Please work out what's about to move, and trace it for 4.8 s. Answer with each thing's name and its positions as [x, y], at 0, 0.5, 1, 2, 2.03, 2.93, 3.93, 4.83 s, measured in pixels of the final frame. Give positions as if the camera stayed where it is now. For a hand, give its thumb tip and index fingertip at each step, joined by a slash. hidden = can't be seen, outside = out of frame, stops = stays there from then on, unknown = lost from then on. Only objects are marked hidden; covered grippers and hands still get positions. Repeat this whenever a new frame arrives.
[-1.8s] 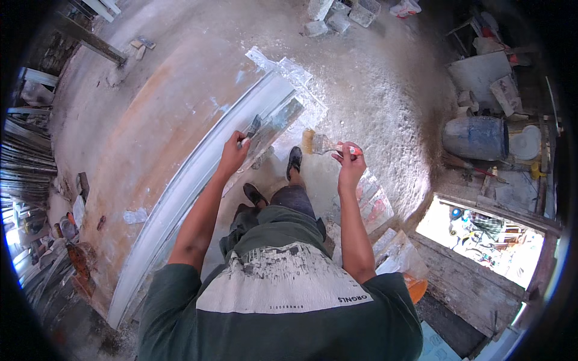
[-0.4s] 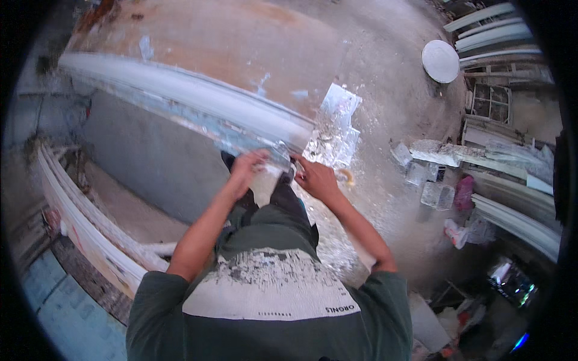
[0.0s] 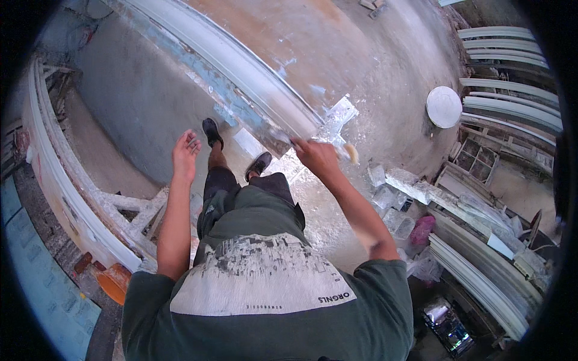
paintbrush with red-tipped handle: [343, 152] [336, 142] [339, 172] [213, 50] [214, 49] [229, 61] [148, 58] [162, 30]
metal putty knife: [285, 138] [276, 129] [283, 144] [149, 27] [150, 26] [153, 29] [137, 15] outside
left hand: [186, 135]/[191, 131] [199, 130]/[204, 128] [262, 138]/[269, 139] [138, 32]/[144, 26] [138, 31]/[144, 26] [142, 30]/[153, 28] [129, 15]/[136, 13] [98, 0]/outside
right hand: [298, 151]/[295, 141] [292, 139]/[289, 131] [290, 151]/[293, 141] [219, 45]/[222, 48] [218, 46]/[222, 50] [237, 58]/[240, 62] [148, 58]/[154, 61] [162, 28]/[167, 32]

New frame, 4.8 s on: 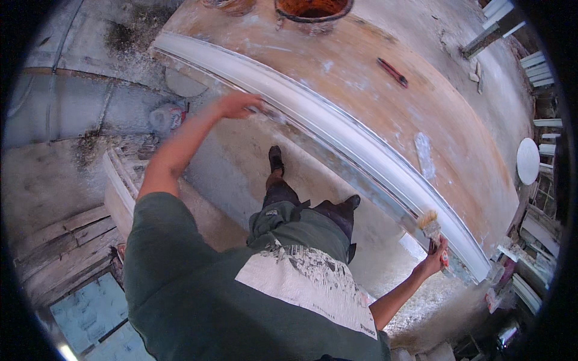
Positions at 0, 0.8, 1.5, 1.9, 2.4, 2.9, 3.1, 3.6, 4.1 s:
paintbrush with red-tipped handle: [434, 234] [345, 197] [370, 222] [388, 241] [363, 253] [369, 257] [368, 271] [388, 313] [411, 316]
metal putty knife: [266, 111] [232, 89] [343, 126] [328, 110] [328, 107] [373, 141] [402, 161] [453, 213] [486, 261]
left hand: [252, 115]/[263, 110] [223, 90]/[232, 87] [331, 128]/[338, 123] [317, 108]/[321, 106] [320, 108]/[327, 107] [365, 137]/[370, 137] [398, 159]/[400, 157] [451, 211]/[451, 206] [484, 257]/[484, 254]
right hand: [445, 242]/[441, 238] [359, 204]/[359, 204] [381, 231]/[377, 228] [396, 255]/[392, 249] [369, 270]/[366, 263] [374, 272]/[371, 266] [371, 285]/[369, 279] [387, 322]/[386, 318] [411, 324]/[408, 321]

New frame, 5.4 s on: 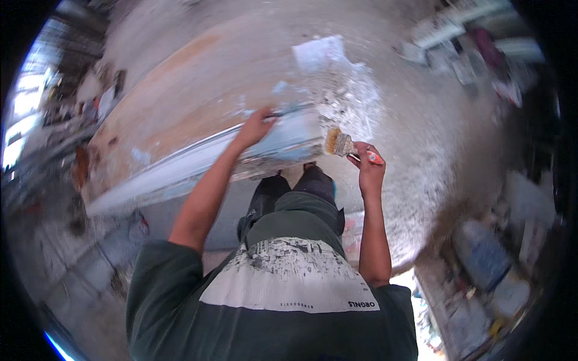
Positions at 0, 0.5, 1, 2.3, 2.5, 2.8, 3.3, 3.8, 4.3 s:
paintbrush with red-tipped handle: [349, 147] [336, 97] [177, 170] [107, 212] [121, 210] [119, 215] [89, 202] [89, 185] [89, 185]
metal putty knife: [274, 115] [198, 152] [166, 217] [132, 252] [127, 250] [114, 242] [96, 224] [89, 205] [86, 211]
left hand: [281, 119]/[278, 113] [203, 162]/[203, 161] [171, 221]/[172, 219] [131, 251]/[133, 249] [126, 250]/[128, 247] [113, 243]/[114, 240] [97, 227]/[98, 224] [92, 210]/[92, 207] [100, 213]/[95, 205]
right hand: [359, 146]/[355, 144] [329, 102]/[329, 98] [175, 174]/[175, 171] [105, 213]/[105, 211] [121, 214]/[119, 211] [118, 214]/[118, 212] [87, 203]/[88, 201] [88, 203]/[89, 196] [85, 212]/[85, 210]

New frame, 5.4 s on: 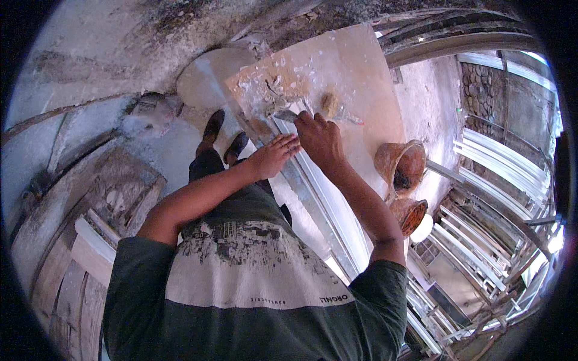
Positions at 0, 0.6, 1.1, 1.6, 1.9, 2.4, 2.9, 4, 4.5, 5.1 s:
paintbrush with red-tipped handle: [340, 111] [340, 111] [340, 111] [340, 111] [340, 111] [334, 113] [336, 159] [321, 245] [313, 258] [300, 265]
metal putty knife: [290, 117] [286, 123] [320, 142] [302, 109] [315, 124] [301, 80] [287, 89] [301, 104] [347, 205] [359, 229]
left hand: [284, 160]/[295, 148] [280, 161]/[285, 149] [278, 100]/[276, 97] [276, 105]/[274, 100] [272, 61]/[267, 59] [291, 91]/[290, 84] [279, 84]/[282, 80] [295, 96]/[306, 99] [343, 195]/[346, 195] [354, 222]/[357, 221]
right hand: [302, 136]/[303, 132] [299, 139]/[299, 136] [321, 150]/[321, 146] [309, 127]/[310, 124] [315, 130]/[313, 129] [338, 104]/[343, 116] [334, 156]/[334, 156] [324, 243]/[323, 242] [315, 255]/[313, 253] [301, 263]/[299, 262]

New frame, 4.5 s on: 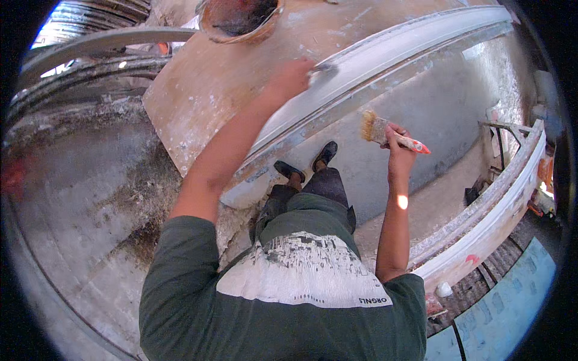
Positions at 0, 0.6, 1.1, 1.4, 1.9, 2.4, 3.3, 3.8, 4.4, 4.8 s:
paintbrush with red-tipped handle: [391, 134] [402, 152] [384, 162] [377, 142] [417, 140] [471, 121] [473, 92] [484, 85] [502, 70] [498, 62]
metal putty knife: [321, 70] [371, 41] [195, 156] [305, 74] [321, 62] [332, 57] [415, 24] [424, 21] [435, 12] [465, 14]
left hand: [304, 82]/[307, 74] [356, 51]/[359, 44] [195, 162]/[195, 156] [297, 91]/[294, 86] [317, 71]/[311, 67] [327, 65]/[332, 54] [407, 28]/[413, 23] [419, 25]/[419, 20] [438, 16]/[431, 16] [467, 19]/[460, 13]
right hand: [389, 130]/[390, 127] [401, 148]/[402, 147] [384, 156]/[387, 154] [377, 139]/[381, 136] [420, 136]/[419, 136] [471, 119]/[469, 119] [472, 90]/[470, 92] [482, 85]/[480, 86] [501, 70]/[499, 70] [499, 62]/[497, 63]

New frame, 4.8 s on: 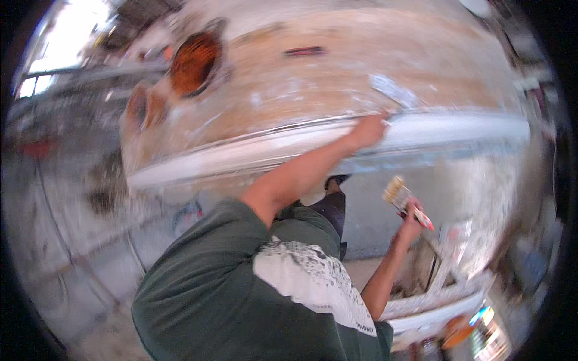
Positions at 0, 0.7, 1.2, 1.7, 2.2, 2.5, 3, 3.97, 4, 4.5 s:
paintbrush with red-tipped handle: [406, 201] [294, 199] [336, 236] [402, 281] [458, 234] [479, 229] [510, 211] [540, 184] stops
metal putty knife: [391, 117] [197, 157] [298, 138] [434, 129] [468, 132] [422, 134] [500, 141] [511, 152] [514, 153] [510, 169]
left hand: [386, 128]/[384, 115] [190, 166]/[193, 159] [291, 148]/[291, 140] [428, 137]/[423, 129] [464, 140]/[459, 128] [418, 143]/[411, 135] [498, 146]/[493, 138] [507, 155]/[511, 150] [509, 155]/[513, 150] [511, 174]/[510, 166]
right hand: [412, 201]/[412, 199] [294, 197]/[300, 194] [337, 237]/[341, 236] [404, 283]/[404, 281] [459, 239]/[458, 235] [479, 233]/[478, 232] [511, 214]/[509, 213] [539, 189]/[541, 186] stops

